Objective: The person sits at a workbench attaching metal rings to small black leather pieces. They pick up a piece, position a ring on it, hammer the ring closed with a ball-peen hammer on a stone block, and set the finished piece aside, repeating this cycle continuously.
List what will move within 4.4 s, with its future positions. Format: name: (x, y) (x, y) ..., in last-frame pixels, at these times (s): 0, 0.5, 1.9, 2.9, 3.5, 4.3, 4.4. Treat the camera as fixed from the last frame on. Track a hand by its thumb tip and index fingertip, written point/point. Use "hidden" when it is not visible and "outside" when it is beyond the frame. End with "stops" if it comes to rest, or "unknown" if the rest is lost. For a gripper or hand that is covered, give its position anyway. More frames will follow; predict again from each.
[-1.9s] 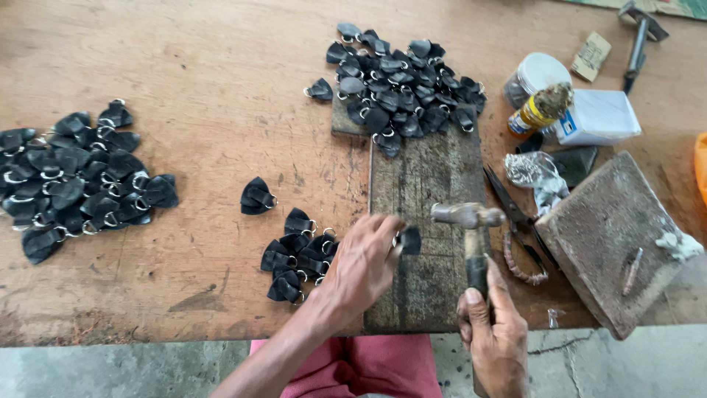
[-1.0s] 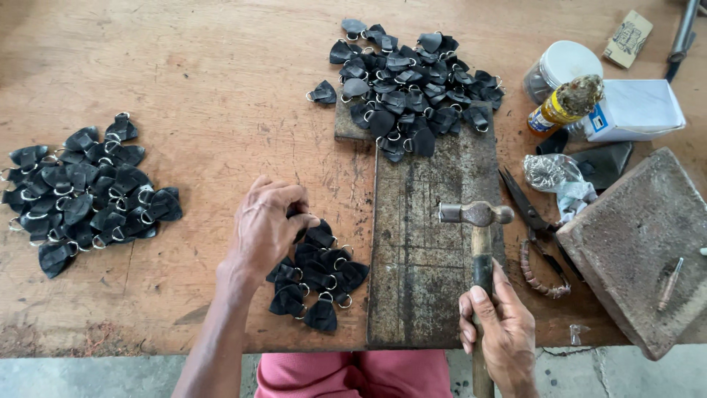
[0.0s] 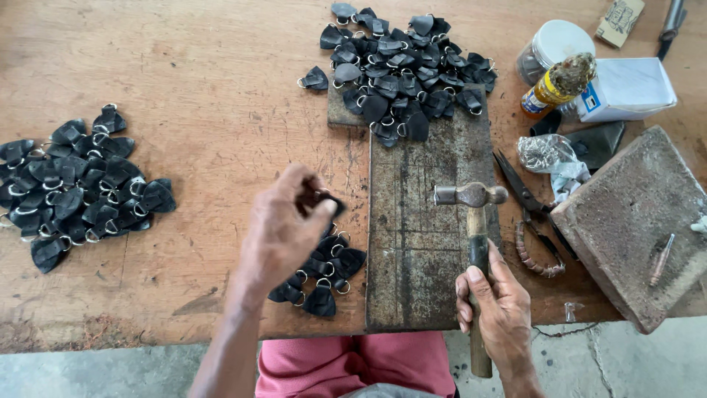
ball-peen hammer: (477, 241) (483, 255) (613, 316) (493, 236) (462, 278) (567, 292) (466, 281)
black leather piece with ring: (327, 206) (408, 246) (419, 243) (358, 174) stops
black leather piece with ring: hidden hidden hidden (342, 209) (408, 250) stops
left hand: (327, 210)/(322, 196) (391, 252)/(398, 234) (404, 253)/(395, 217) (331, 227)/(337, 205) (400, 256)/(390, 215) (404, 253)/(393, 221) (403, 254)/(393, 220)
right hand: (473, 271)/(479, 234) (480, 290)/(491, 249) (583, 344)/(620, 296) (487, 267)/(494, 233) (476, 305)/(485, 257) (536, 322)/(574, 281) (481, 318)/(503, 269)

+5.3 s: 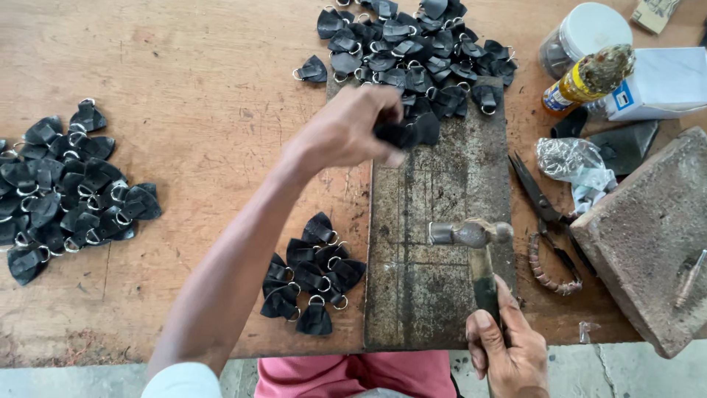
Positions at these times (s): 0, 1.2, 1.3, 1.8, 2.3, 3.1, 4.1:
ball-peen hammer: (484, 280) (497, 259) (495, 257) (502, 265) (468, 286) (489, 289) (498, 264)
black leather piece with ring: (394, 134) (407, 110) stops
black leather piece with ring: (318, 229) (358, 185) (397, 217) (411, 256) (411, 253) (410, 256) (408, 187)
left hand: (394, 159)/(388, 133) (343, 182)/(344, 183) (383, 211)/(391, 207) (395, 257)/(402, 240) (403, 258)/(388, 214) (404, 262)/(388, 221) (343, 253)/(341, 238)
right hand: (480, 310)/(492, 276) (492, 292)/(498, 253) (492, 291)/(498, 251) (500, 304)/(510, 256) (473, 325)/(482, 269) (489, 323)/(515, 278) (485, 298)/(500, 258)

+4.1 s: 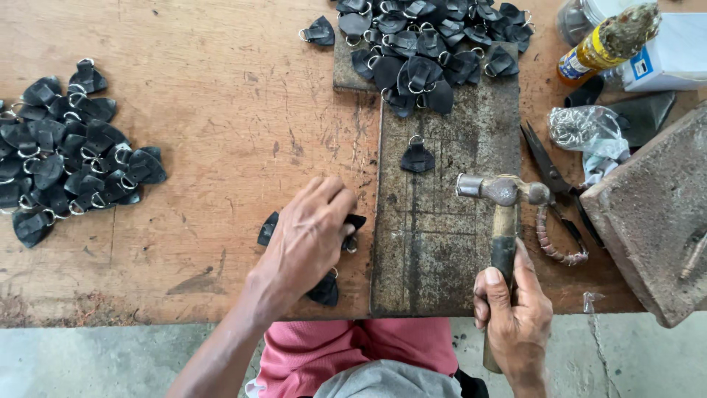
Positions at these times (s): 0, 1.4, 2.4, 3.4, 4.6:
ball-peen hammer: (503, 239) (543, 255) (500, 247) (494, 235) (565, 278)
black leather piece with ring: (352, 224) (418, 226) (421, 224) (407, 123) (407, 123)
black leather piece with ring: hidden (337, 195) (337, 195) (340, 182) (417, 233)
left hand: (348, 226)/(346, 211) (408, 238)/(387, 174) (407, 227)/(411, 185) (338, 176)/(330, 172) (407, 240)/(400, 200)
right hand: (489, 271)/(505, 233) (538, 303)/(576, 251) (493, 281)/(519, 239) (488, 272)/(503, 229) (550, 318)/(590, 265)

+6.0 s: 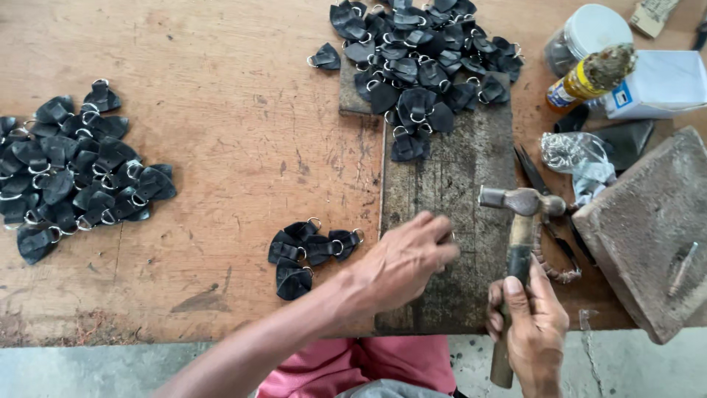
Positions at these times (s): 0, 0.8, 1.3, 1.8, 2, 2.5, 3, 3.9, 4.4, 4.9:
ball-peen hammer: (519, 248) (522, 253) (513, 248) (518, 280) (498, 256) (507, 282) (478, 281) (505, 252) (503, 249) (468, 266)
black leather piece with ring: (445, 237) (430, 169) stops
black leather piece with ring: (342, 243) (351, 245) (413, 245) (417, 243) (418, 245) (420, 249) (419, 252) (392, 178) stops
black leather piece with ring: hidden hidden (349, 224) (349, 224) (349, 224) (349, 224) (349, 224) (378, 217) (413, 237) (418, 246)
left hand: (422, 254)/(440, 255) (358, 250)/(353, 240) (395, 262)/(396, 227) (404, 253)/(395, 199) (405, 253)/(394, 201) (407, 255)/(394, 203) (403, 258)/(398, 214) (373, 219)/(384, 200) (389, 246)/(396, 205) (399, 241)/(402, 185)
right hand: (512, 283)/(517, 250) (514, 284)/(517, 253) (505, 280)/(513, 241) (501, 305)/(525, 255) (510, 302)/(523, 246) (512, 332)/(539, 283) (476, 325)/(496, 277) (497, 285)/(508, 247) (496, 283)/(508, 240) (470, 300)/(488, 253)

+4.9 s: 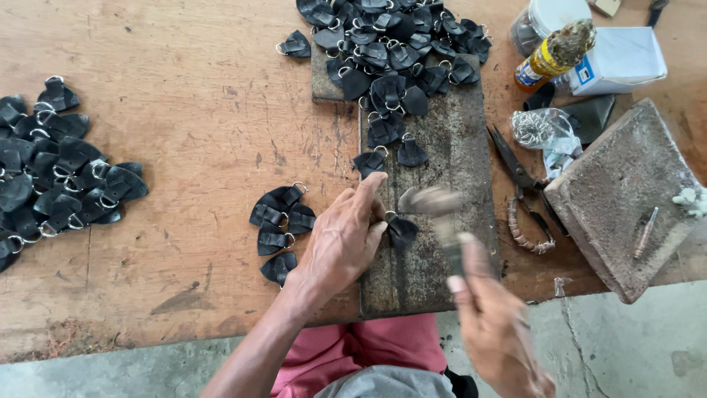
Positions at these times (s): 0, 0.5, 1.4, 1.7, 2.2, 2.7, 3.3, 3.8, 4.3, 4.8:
ball-peen hammer: (451, 248) (518, 243) (557, 272) (460, 266) (462, 258) (457, 239) (468, 235) (464, 232) (579, 260) (605, 270)
black leather piece with ring: (400, 231) (403, 243) (407, 231) (407, 231) (407, 229) (416, 131) stops
black leather piece with ring: (300, 219) (300, 219) (300, 219) (300, 219) (300, 219) (321, 211) (345, 201) (391, 225) (399, 226) (399, 221)
left hand: (382, 228)/(382, 172) (384, 242)/(401, 175) (390, 243)/(376, 182) (390, 239)/(376, 181) (398, 245)/(389, 195) (413, 139)/(411, 125) (351, 210)/(359, 198) (369, 228)/(375, 205) (385, 235)/(382, 189) (390, 232)/(373, 189)
right hand: (454, 281)/(469, 234) (511, 284)/(538, 232) (547, 315)/(576, 268) (464, 306)/(481, 255) (467, 296)/(484, 245) (457, 275)/(465, 236) (464, 269)/(472, 229) (459, 267)/(467, 226) (552, 297)/(586, 246) (565, 309)/(607, 259)

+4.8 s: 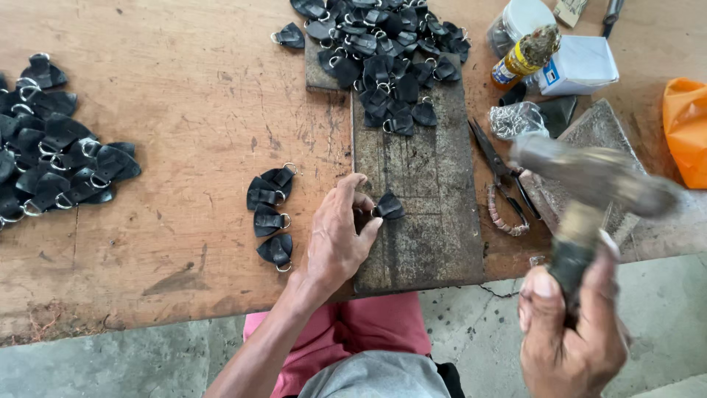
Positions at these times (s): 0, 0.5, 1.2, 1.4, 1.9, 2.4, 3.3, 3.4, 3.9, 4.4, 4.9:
ball-peen hammer: (572, 245) (502, 237) (537, 253) (526, 261) (466, 246) (464, 227) (459, 223) (457, 222) (454, 217) (528, 230) (441, 236)
black leather piece with ring: (388, 207) (393, 221) (394, 207) (395, 205) (398, 207) (396, 200) (391, 137) stops
black leather piece with ring: (277, 178) (277, 178) (277, 178) (277, 178) (277, 178) (277, 178) (332, 201) (332, 201) (382, 221) (390, 222) (391, 218)
black leather piece with ring: (267, 221) (267, 221) (267, 221) (267, 221) (267, 221) (267, 221) (323, 252) (319, 253) hidden hidden hidden
left hand: (376, 222)/(361, 179) (374, 212)/(401, 166) (381, 231)/(381, 173) (387, 229)/(380, 171) (385, 229)/(375, 177) (385, 215)/(385, 185) (304, 200)/(339, 180) (306, 184)/(337, 183) (359, 206)/(353, 200) (373, 236)/(379, 193) (379, 223)/(366, 176)
right hand: (539, 283)/(574, 236) (490, 279)/(514, 232) (520, 287)/(550, 240) (516, 293)/(543, 249) (467, 283)/(482, 237) (456, 260)/(473, 222) (454, 254)/(464, 217) (452, 253)/(463, 216) (449, 250)/(459, 214) (518, 266)/(527, 221) (447, 270)/(460, 221)

